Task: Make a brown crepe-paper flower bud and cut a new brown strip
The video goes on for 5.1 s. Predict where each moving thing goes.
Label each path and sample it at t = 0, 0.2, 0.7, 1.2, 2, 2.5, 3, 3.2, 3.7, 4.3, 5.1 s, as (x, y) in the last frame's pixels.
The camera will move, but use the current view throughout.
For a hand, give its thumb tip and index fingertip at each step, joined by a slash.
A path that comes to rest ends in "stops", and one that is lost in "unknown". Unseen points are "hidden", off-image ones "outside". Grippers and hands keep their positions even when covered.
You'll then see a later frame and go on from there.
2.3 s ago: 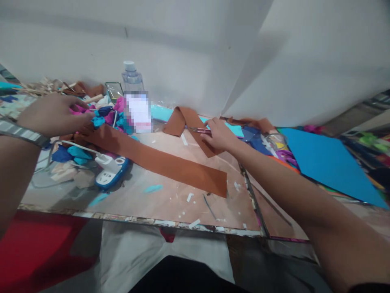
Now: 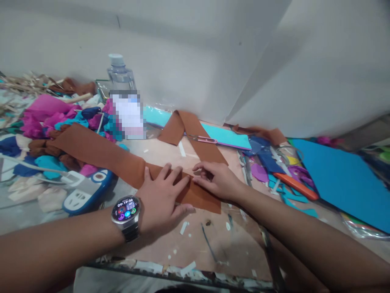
long brown crepe-paper strip: (133, 169) (131, 169) (135, 172) (133, 170) (129, 172) (123, 170) stops
left hand: (195, 206)/(190, 179) (190, 199)/(186, 177) (201, 217)/(201, 199) (199, 218)/(199, 186) (201, 226)/(201, 193) (200, 217)/(190, 200) (202, 222)/(197, 191) (202, 222)/(199, 194) (202, 223)/(201, 194) (201, 217)/(199, 191) (203, 218)/(202, 190)
right hand: (194, 179)/(194, 173) (199, 180)/(192, 173) (195, 177)/(191, 171) (197, 174)/(193, 168) (196, 179)/(192, 170) (199, 177)/(195, 170) (201, 171)/(196, 169) (199, 174)/(196, 170) (198, 175)/(195, 173) (201, 175)/(196, 174) (195, 180)/(195, 179)

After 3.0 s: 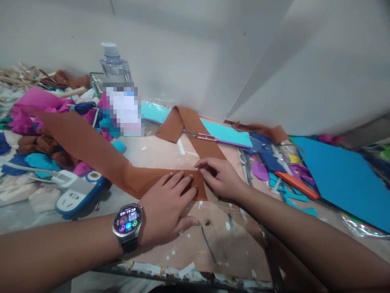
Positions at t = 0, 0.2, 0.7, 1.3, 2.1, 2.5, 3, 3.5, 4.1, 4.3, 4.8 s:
left hand: (201, 222)/(196, 190) (201, 222)/(198, 193) (201, 223)/(200, 193) (201, 217)/(198, 190) (202, 218)/(201, 189) (203, 224)/(204, 192) (203, 222)/(200, 192) (203, 221)/(196, 181) (203, 218)/(194, 179) (203, 218)/(194, 178) (200, 213)/(194, 177)
right hand: (201, 169)/(195, 168) (198, 173)/(195, 168) (197, 173)/(194, 172) (201, 173)/(195, 173) (194, 178)/(194, 178) (193, 179)/(194, 177) (192, 179)/(195, 177) (199, 171)/(196, 175) (201, 183)/(200, 184) (200, 183)/(198, 184) (200, 183)/(196, 185)

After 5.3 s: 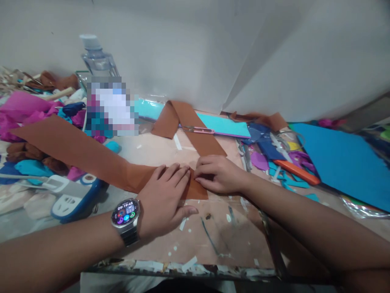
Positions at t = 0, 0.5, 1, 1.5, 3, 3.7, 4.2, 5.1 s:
left hand: (200, 207)/(192, 172) (203, 208)/(196, 184) (201, 205)/(197, 181) (201, 205)/(196, 181) (201, 221)/(200, 187) (203, 223)/(202, 186) (203, 223)/(198, 185) (203, 226)/(196, 182)
right hand: (199, 179)/(194, 180) (198, 178)/(195, 181) (199, 173)/(194, 175) (198, 172)/(192, 172) (196, 176)/(190, 174) (194, 174)/(191, 176) (193, 176)/(192, 176) (192, 175)/(192, 172)

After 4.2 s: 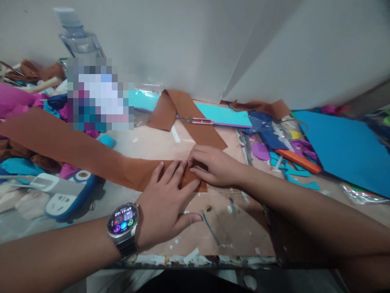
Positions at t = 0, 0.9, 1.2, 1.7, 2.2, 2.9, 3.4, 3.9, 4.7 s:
right hand: (192, 169)/(191, 169) (191, 168)/(191, 164) (196, 164)/(192, 164) (197, 160)/(192, 163) (196, 161)/(192, 163) (203, 160)/(197, 167) (205, 162)/(201, 171) (206, 164)/(206, 174) (207, 172)/(198, 179)

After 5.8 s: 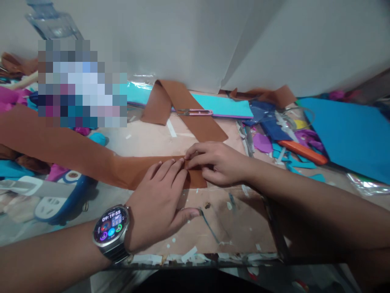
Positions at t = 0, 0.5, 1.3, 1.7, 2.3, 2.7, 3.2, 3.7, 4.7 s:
left hand: (203, 210)/(188, 169) (202, 210)/(187, 169) (201, 206)/(189, 164) (201, 205)/(191, 166) (185, 182)/(188, 172) (180, 173)/(178, 174) (182, 174)/(177, 176) (188, 186)/(189, 172) (195, 191)/(191, 167)
right hand: (203, 168)/(186, 171) (203, 167)/(186, 170) (202, 162)/(184, 163) (207, 166)/(188, 168) (206, 164)/(192, 168) (205, 164)/(192, 166) (198, 163)/(193, 166) (198, 164)/(194, 168) (197, 162)/(190, 164)

